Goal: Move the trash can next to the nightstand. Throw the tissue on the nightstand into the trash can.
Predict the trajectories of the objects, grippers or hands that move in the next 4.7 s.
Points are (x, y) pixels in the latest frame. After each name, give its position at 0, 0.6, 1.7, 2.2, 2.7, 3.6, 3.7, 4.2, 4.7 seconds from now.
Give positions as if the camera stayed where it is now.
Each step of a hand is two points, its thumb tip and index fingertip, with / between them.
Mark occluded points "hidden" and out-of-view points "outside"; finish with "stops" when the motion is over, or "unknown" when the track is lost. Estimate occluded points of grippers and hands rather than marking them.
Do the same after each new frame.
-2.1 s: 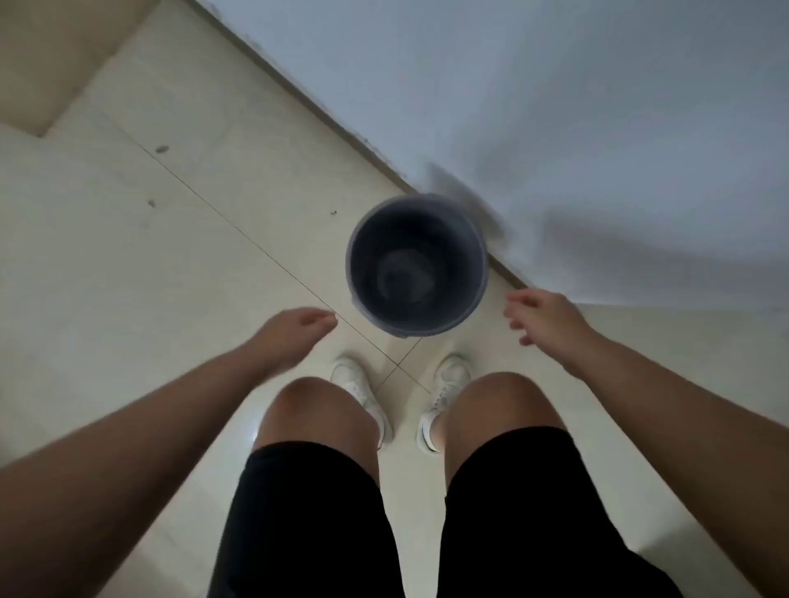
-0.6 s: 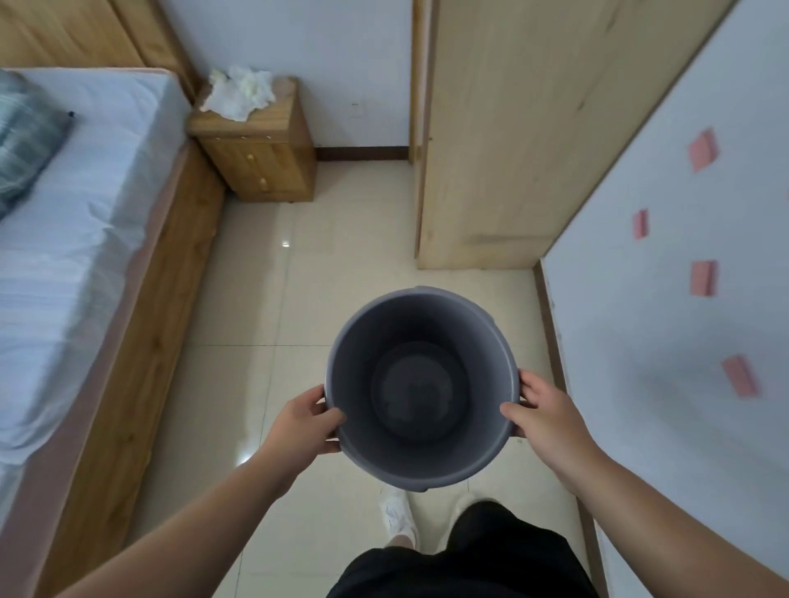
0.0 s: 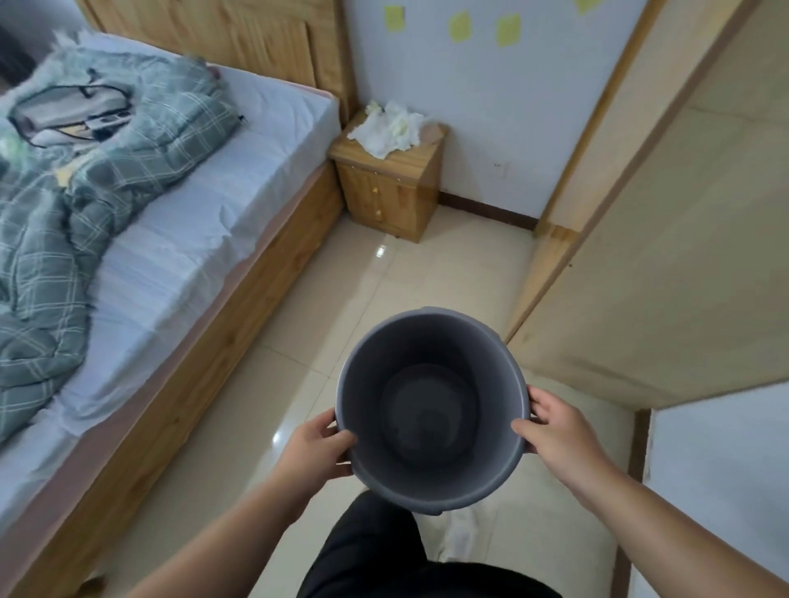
gray plastic trash can: (432, 409) (400, 231) (360, 169) (364, 217) stops
clear plastic zip bag: hidden (430, 138) (430, 138) (430, 138) (430, 138) (425, 140) (423, 133) (402, 119) (370, 172)
flat white tissue: hidden hidden (373, 142) (373, 142) (373, 142) (373, 142) (373, 142) (373, 130) (364, 198)
left hand: (356, 435)/(363, 415) (345, 253)/(351, 240) (333, 193)/(333, 182) (342, 229)/(344, 237) (350, 204)/(353, 218) (389, 134)/(383, 139) (380, 133)/(369, 136) (370, 131)/(371, 136) (365, 202)/(377, 206)
right hand: (517, 427)/(507, 392) (466, 239)/(465, 208) (397, 145)/(395, 155) (391, 210)/(384, 207) (392, 187)/(389, 189) (426, 121)/(426, 124) (423, 114)/(425, 116) (399, 98)/(405, 100) (366, 153)/(377, 151)

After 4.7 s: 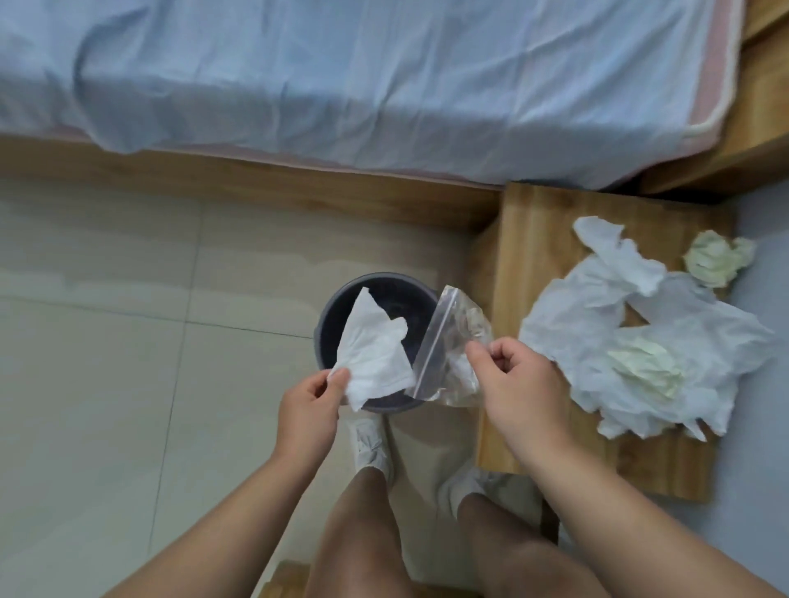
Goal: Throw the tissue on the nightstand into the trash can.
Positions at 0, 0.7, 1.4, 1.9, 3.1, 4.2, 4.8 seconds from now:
clear plastic zip bag: (450, 348) (412, 341) hidden hidden hidden hidden hidden
pale green crumpled paper ball: (646, 366) (646, 366) (633, 362) (662, 352) (387, 325) hidden hidden
flat white tissue: (371, 351) (373, 335) (448, 335) (448, 335) hidden hidden hidden
white tissue: (567, 321) (567, 321) (567, 321) (592, 340) (353, 338) hidden hidden
small white tissue scrap: (600, 235) (600, 235) (600, 235) (600, 235) (600, 235) (574, 251) (425, 271)
crumpled white tissue: (623, 274) (623, 274) (623, 274) (623, 274) (623, 274) (572, 312) (577, 287)
left hand: (340, 370)/(338, 403) (353, 370)/(347, 365) (566, 347)/(572, 292) (584, 337)/(590, 333) (345, 354)/(342, 353) (559, 261)/(559, 272) (430, 290)/(449, 296)
right hand: (472, 344)/(486, 380) (400, 352)/(408, 362) (643, 386)/(680, 343) (683, 378)/(703, 354) (412, 348)/(437, 311) (594, 312)/(598, 292) (602, 286)/(609, 316)

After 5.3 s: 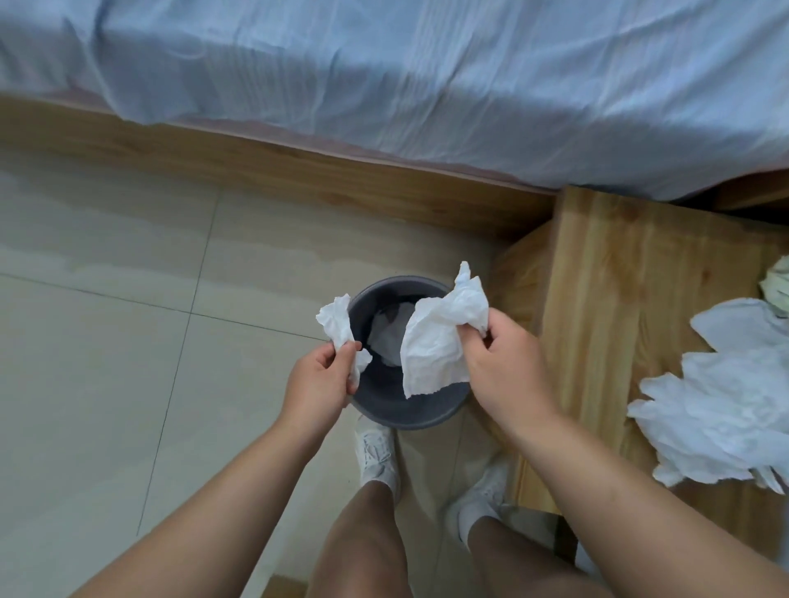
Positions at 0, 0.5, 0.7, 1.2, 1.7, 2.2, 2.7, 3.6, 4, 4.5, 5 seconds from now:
small white tissue scrap: (340, 328) (378, 347) hidden hidden hidden hidden hidden hidden hidden hidden hidden
crumpled white tissue: (441, 335) (406, 327) hidden hidden hidden hidden hidden hidden hidden hidden hidden
white tissue: (690, 422) (690, 422) (690, 422) (690, 422) (690, 422) (725, 406) (667, 395) (365, 350) hidden hidden hidden
wrinkled white tissue: outside outside outside outside outside outside outside (415, 326) hidden hidden hidden
left hand: (348, 343)/(354, 363) (371, 364)/(369, 357) (387, 362)/(386, 352) (670, 369)/(660, 360) (668, 429)/(738, 349) (715, 409)/(729, 399) (625, 380)/(659, 385) (348, 357)/(359, 359) (381, 347)/(396, 361) (705, 377)/(694, 357) (729, 355)/(725, 355)
right hand: (467, 318)/(464, 340) (422, 354)/(443, 336) (442, 354)/(459, 328) outside (738, 417)/(787, 376) outside outside (432, 344)/(432, 360) (467, 356)/(466, 360) (782, 388)/outside (740, 429)/outside

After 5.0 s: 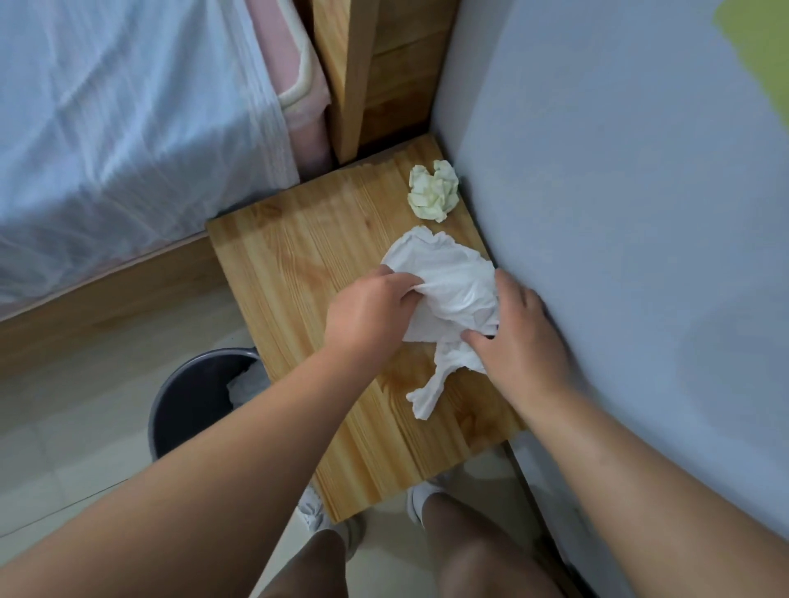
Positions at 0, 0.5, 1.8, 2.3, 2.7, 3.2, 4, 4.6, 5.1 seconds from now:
pale green crumpled paper ball: (433, 190) (433, 190) (433, 190) (433, 190) (433, 190) (433, 190) (447, 187) (323, 301) (197, 454)
white tissue: (441, 290) (350, 302) (175, 470) hidden hidden hidden hidden hidden hidden
small torn white tissue: (462, 354) (461, 319) (191, 449) hidden hidden hidden hidden hidden hidden
twisted white tissue strip: (427, 395) (427, 395) (427, 395) (427, 395) (407, 405) (402, 408) (458, 207) (338, 316) (174, 477)
smooth white tissue: (415, 244) (415, 244) (415, 244) (415, 244) (425, 259) (419, 286) (449, 332) (375, 340) (208, 429)
left hand: (410, 284)/(419, 280) (308, 317)/(327, 311) (162, 493)/(180, 489) (234, 442)/(235, 428) (378, 453)/(412, 395) (394, 403)/(403, 389) (455, 214)/(466, 172) (335, 317)/(328, 282) (150, 473)/(152, 467)
right hand: (464, 333)/(496, 276) (480, 309)/(480, 315) (201, 447)/(212, 431) (279, 406)/(282, 406) (442, 294)/(454, 247) (446, 289)/(449, 278) (476, 345)/(476, 343) (399, 361)/(402, 373) (195, 435)/(214, 444)

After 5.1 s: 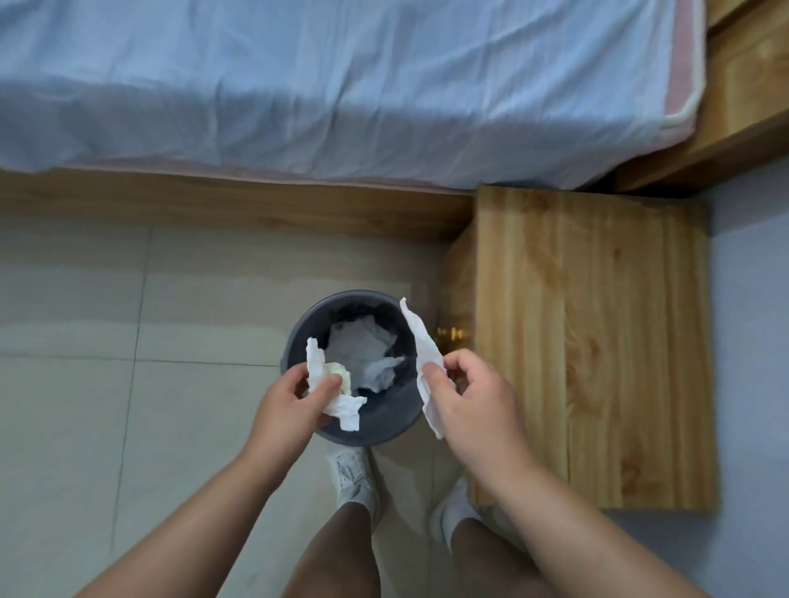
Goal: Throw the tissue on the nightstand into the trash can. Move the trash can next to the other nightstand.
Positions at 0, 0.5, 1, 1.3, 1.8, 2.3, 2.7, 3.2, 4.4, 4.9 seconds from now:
gray plastic trash can: (359, 366) (359, 366) (355, 370) (316, 405) outside hidden hidden hidden hidden hidden
smooth white tissue: (423, 364) (372, 362) hidden hidden hidden hidden hidden hidden hidden hidden
left hand: (332, 376)/(332, 370) (313, 380)/(303, 370) (308, 413)/(296, 390) (258, 480)/(246, 446) outside unknown
right hand: (433, 365)/(437, 381) (383, 375)/(391, 373) (404, 389)/(415, 377) (400, 394)/(414, 400) outside unknown

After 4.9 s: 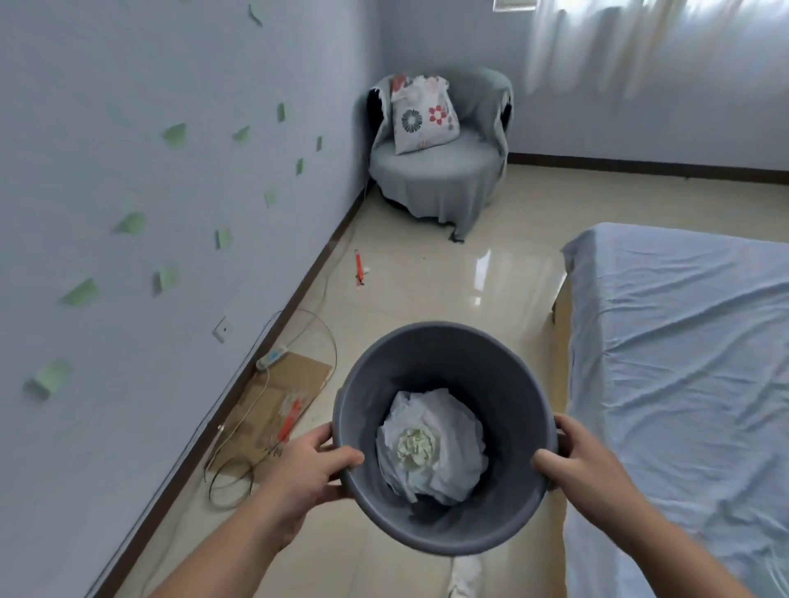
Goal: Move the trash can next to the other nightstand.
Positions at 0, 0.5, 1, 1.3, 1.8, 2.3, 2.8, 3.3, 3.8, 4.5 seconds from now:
gray plastic trash can: (444, 436) (407, 269) (404, 170) (433, 139) (456, 98) (498, 65) (551, 50) (604, 33) (682, 36) outside
left hand: (361, 459)/(359, 431) (352, 282)/(351, 281) (362, 177)/(363, 173) (394, 146)/(396, 145) (421, 105)/(424, 102) (469, 69)/(474, 67) (524, 49)/(530, 49) (582, 28)/(587, 33) (665, 32)/(674, 31) outside
right hand: (534, 460)/(523, 430) (466, 274)/(460, 260) (445, 176)/(443, 163) (468, 139)/(467, 133) (489, 100)/(488, 93) (522, 71)/(525, 62) (571, 55)/(575, 55) (620, 40)/(627, 37) (684, 44)/(696, 39) outside

